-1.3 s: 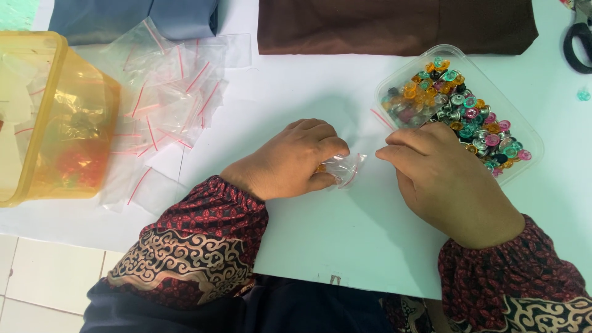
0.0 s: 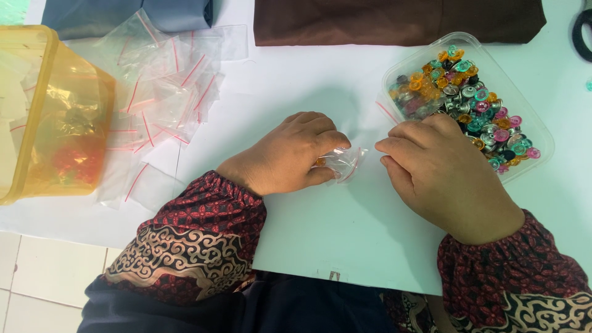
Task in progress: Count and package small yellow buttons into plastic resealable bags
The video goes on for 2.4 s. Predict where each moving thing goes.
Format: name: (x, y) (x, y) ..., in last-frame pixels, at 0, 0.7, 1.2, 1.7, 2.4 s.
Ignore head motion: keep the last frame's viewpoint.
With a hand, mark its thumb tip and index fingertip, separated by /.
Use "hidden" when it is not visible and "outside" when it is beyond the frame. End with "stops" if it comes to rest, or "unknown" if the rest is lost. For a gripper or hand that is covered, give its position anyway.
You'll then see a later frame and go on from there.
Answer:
clear plastic tub of mixed buttons: (468, 109) (450, 120) stops
right hand: (388, 153)/(378, 150) (479, 112)/(455, 102) (475, 116)/(452, 105) (455, 127)/(447, 111) (446, 155)/(439, 141)

